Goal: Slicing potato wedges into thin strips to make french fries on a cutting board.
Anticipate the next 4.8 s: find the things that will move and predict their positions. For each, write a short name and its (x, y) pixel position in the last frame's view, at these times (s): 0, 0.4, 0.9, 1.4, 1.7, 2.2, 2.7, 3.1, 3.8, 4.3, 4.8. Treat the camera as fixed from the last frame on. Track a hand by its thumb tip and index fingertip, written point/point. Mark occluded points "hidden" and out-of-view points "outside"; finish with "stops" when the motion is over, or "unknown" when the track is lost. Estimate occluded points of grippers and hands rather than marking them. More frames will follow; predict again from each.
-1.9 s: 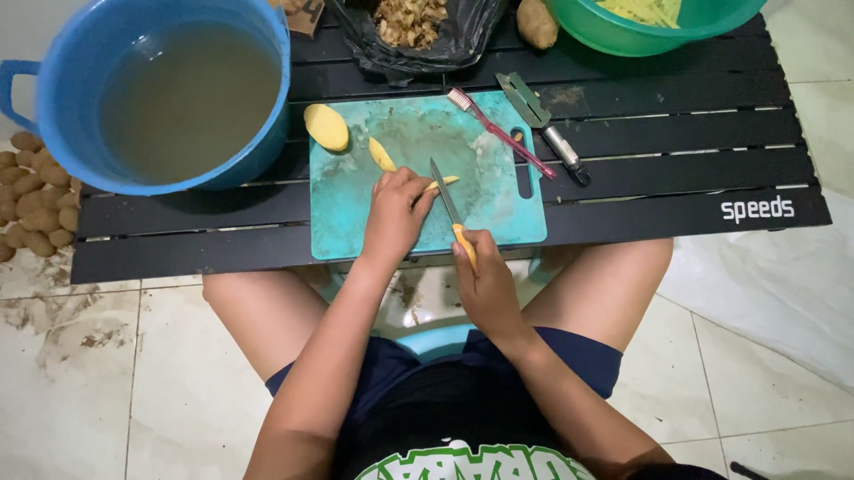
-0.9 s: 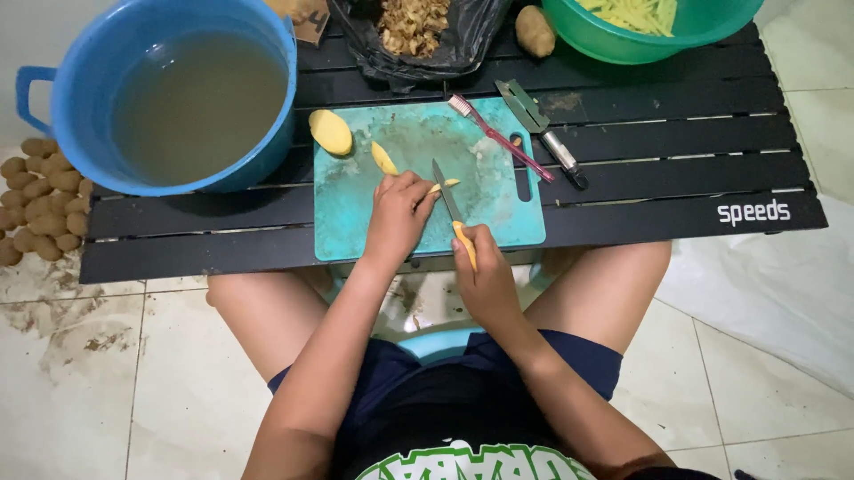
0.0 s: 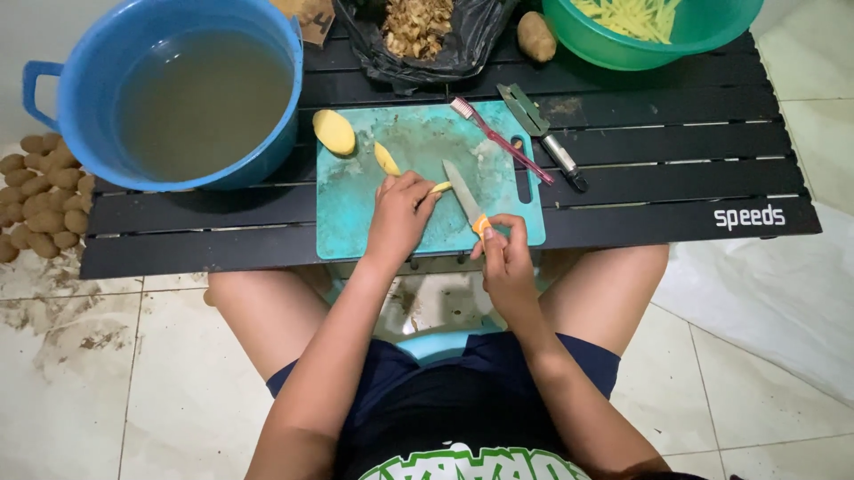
orange-handled knife: (474, 213) (472, 214) (468, 213) (487, 202) (494, 204) (508, 205) (512, 198) (513, 198) (511, 201) (492, 205) (482, 185)
thin potato slice: (438, 188) (438, 188) (436, 188) (440, 186) (430, 182) (449, 187) (439, 193) (439, 193) (462, 203) (455, 182) (453, 181)
left hand: (438, 193)/(438, 193) (438, 194)/(438, 194) (437, 193)/(438, 192) (437, 194)/(436, 192) (431, 192)/(427, 190) (461, 190)/(448, 178) (446, 99)/(442, 101) (416, 43)/outside (455, 214)/(461, 200) (451, 210)/(449, 187) (446, 193)/(446, 180)
right hand: (492, 230)/(486, 222) (488, 230)/(480, 225) (486, 227)/(480, 222) (507, 218)/(503, 210) (504, 222)/(505, 210) (516, 223)/(516, 214) (525, 224)/(520, 217) (525, 222)/(518, 217) (527, 222)/(520, 218) (503, 225)/(501, 209) (492, 206)/(489, 188)

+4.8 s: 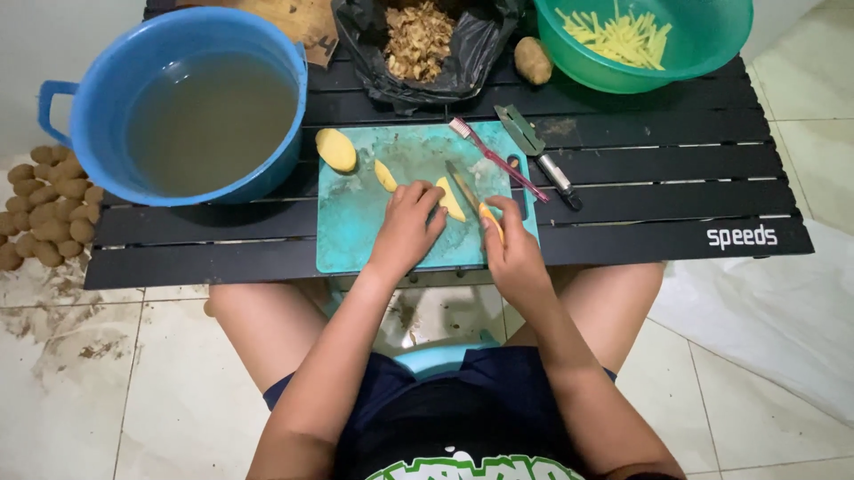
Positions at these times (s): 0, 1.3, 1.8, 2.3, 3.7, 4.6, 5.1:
orange-handled knife: (478, 205) (480, 247) (498, 262) (479, 221) (461, 220) (493, 244) (480, 234)
right hand: (487, 226)/(484, 208) (494, 274)/(491, 261) (513, 289)/(510, 272) (487, 242)/(485, 228) (471, 234)/(464, 215) (501, 266)/(499, 252) (493, 255)/(488, 241)

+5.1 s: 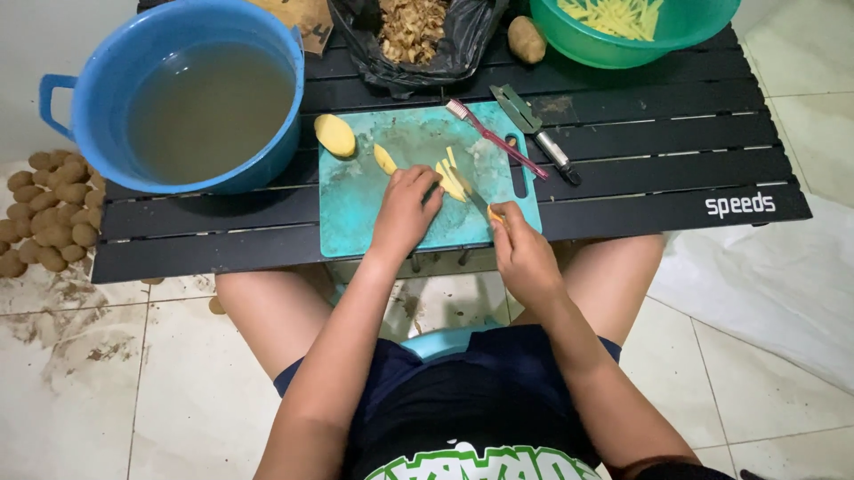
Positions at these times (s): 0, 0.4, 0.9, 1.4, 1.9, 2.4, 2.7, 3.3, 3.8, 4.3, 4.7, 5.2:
orange-handled knife: (483, 207) (480, 208) (464, 198) (463, 194) (491, 230) (476, 209) (488, 206) (463, 199) (460, 197) (485, 230) (493, 231) (470, 211)
right hand: (496, 227)/(490, 214) (495, 228)/(489, 215) (474, 218)/(468, 205) (471, 217)/(466, 200) (505, 260)/(499, 241) (486, 229)/(484, 217) (500, 224)/(497, 213) (472, 223)/(468, 207) (471, 223)/(467, 206) (494, 258)/(491, 243) (509, 246)/(504, 234) (478, 231)/(475, 216)

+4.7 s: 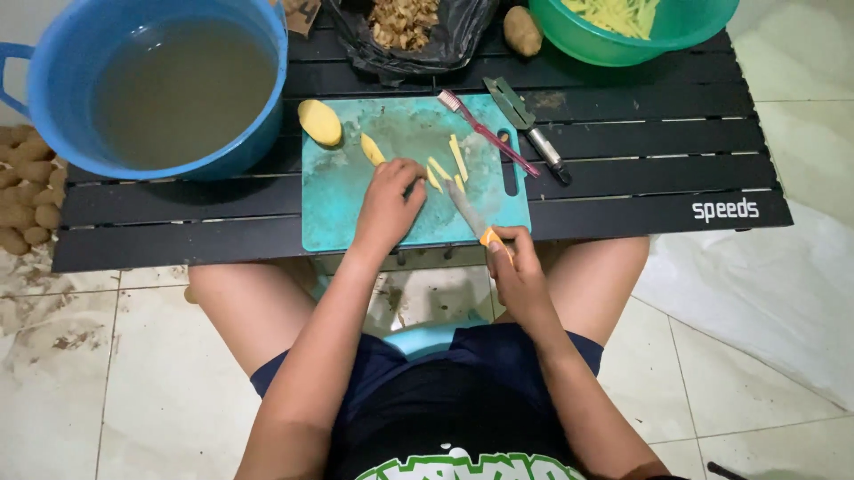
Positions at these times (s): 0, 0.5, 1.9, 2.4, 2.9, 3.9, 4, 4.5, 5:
orange-handled knife: (482, 229) (459, 209) (491, 221) (500, 205) (479, 206) (518, 172) (549, 140) outside outside
bunch of potato strips: (458, 157) (458, 157) (458, 157) (458, 157) (448, 157) (485, 117) (517, 75) outside outside
small bunch of potato strips: hidden hidden hidden (467, 200) (467, 200) (467, 200) (467, 200) (467, 200) (456, 184)
left hand: (423, 182)/(427, 180) (424, 185)/(429, 182) (424, 194)/(431, 191) (429, 198)/(441, 179) (433, 197)/(442, 172) (478, 162)/(487, 138) (506, 130)/(517, 102) outside (439, 174)/(445, 165)
right hand: (498, 246)/(492, 233) (467, 230)/(464, 214) (508, 245)/(504, 226) (518, 217)/(513, 203) (493, 212)/(488, 203) (538, 179)/(530, 169) (570, 151)/(563, 139) outside outside

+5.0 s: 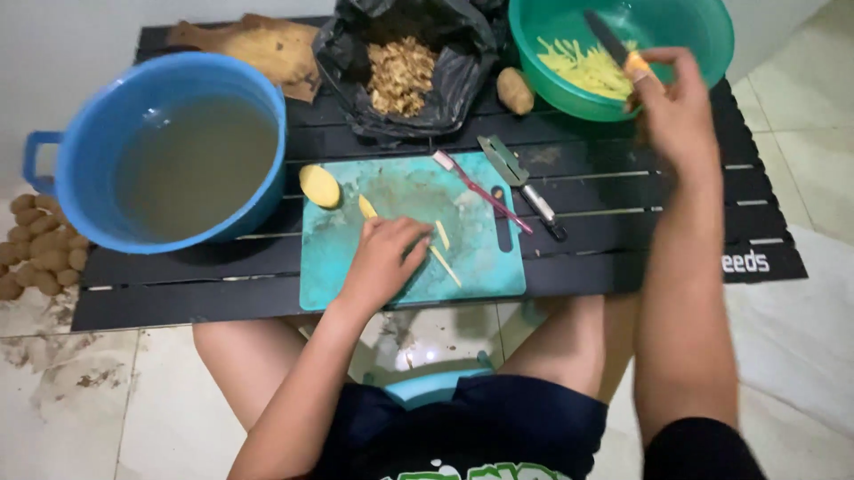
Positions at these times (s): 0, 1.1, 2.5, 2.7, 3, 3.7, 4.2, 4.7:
orange-handled knife: (627, 59) (488, 270) (648, 81) (637, 72) (654, 65) (475, 238) (492, 246) (466, 265)
peeled potato wedge: (367, 208) (367, 208) (367, 208) (367, 208) (367, 208) (400, 237) (402, 237) (419, 248)
small bunch of potato strips: (444, 255) (437, 238) (636, 15) (596, 62) (596, 62) hidden hidden hidden
left hand: (430, 242)/(437, 231) (429, 257)/(431, 248) (602, 31)/(623, 20) (562, 61)/(572, 30) (392, 144)/(392, 129) (410, 243)/(396, 231) (380, 215)/(383, 197) (421, 254)/(413, 252)
right hand: (633, 72)/(636, 66) (506, 272)/(499, 265) (660, 97)/(663, 100) (644, 78)/(652, 67) (651, 82)/(659, 76) (497, 254)/(491, 245) (510, 264)/(507, 256) (484, 284)/(485, 271)

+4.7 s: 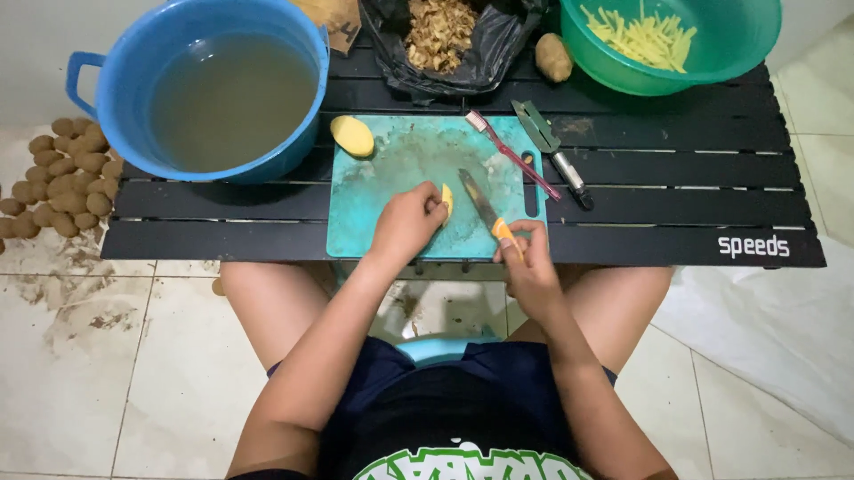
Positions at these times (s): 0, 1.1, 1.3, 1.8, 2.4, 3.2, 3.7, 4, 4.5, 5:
orange-handled knife: (492, 221) (488, 235) (486, 236) (471, 229) (467, 225) (465, 227) (460, 219) (464, 237) (497, 226) (494, 234)
small potato slice: hidden hidden hidden hidden hidden hidden hidden (452, 196) (482, 179) (485, 180)
left hand: (447, 209)/(438, 207) (376, 210)/(372, 210) (405, 213)/(394, 198) (454, 213)/(448, 194) (456, 216)/(446, 197) (454, 216)/(445, 196) (454, 213)/(444, 189) (451, 214)/(443, 190) (431, 203)/(430, 192) (445, 210)/(447, 196)
right hand: (509, 240)/(510, 229) (503, 255)/(502, 243) (501, 257)/(499, 243) (480, 258)/(479, 238) (473, 251)/(470, 234) (469, 260)/(468, 234) (462, 249)/(463, 219) (467, 265)/(469, 236) (507, 245)/(506, 228) (504, 261)/(502, 238)

